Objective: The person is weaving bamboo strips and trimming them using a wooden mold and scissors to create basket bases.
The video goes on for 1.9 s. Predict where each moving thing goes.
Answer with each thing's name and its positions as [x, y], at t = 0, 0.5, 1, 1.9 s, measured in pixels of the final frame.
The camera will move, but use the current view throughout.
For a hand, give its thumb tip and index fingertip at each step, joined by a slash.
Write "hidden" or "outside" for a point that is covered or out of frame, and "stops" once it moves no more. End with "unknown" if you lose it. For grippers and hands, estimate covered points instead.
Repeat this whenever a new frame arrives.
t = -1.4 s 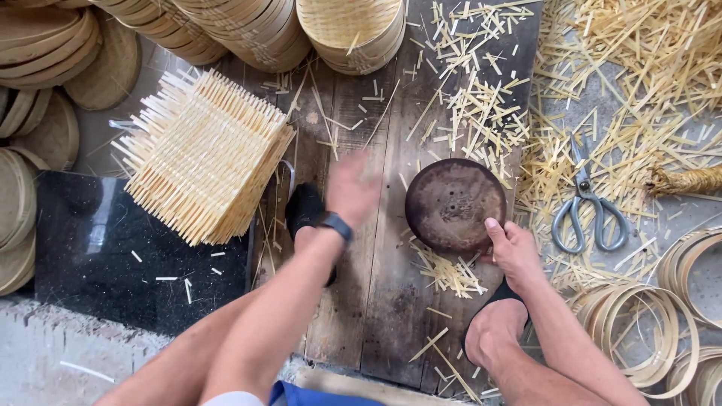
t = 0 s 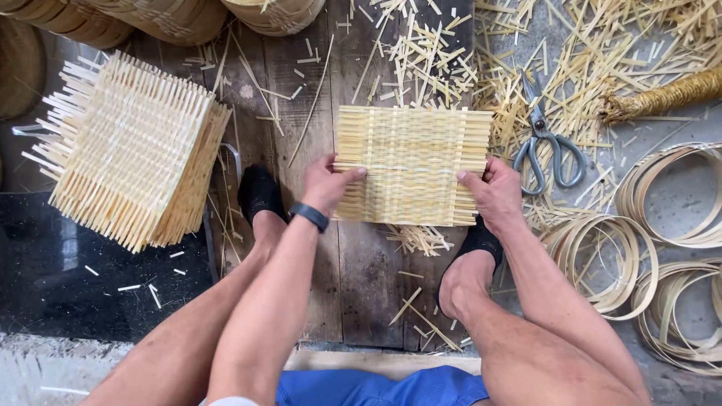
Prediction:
woven bamboo mat: [413, 166] [419, 156] [434, 157] [434, 157]
thin bamboo ring: hidden [703, 186] [695, 186] outside
left hand: [359, 170]/[321, 151] [365, 164]/[349, 150] [347, 157]/[300, 132] [403, 125]/[396, 103]
right hand: [461, 174]/[466, 165] [585, 158]/[606, 154] [633, 200]/[649, 193] [642, 182]/[641, 188]

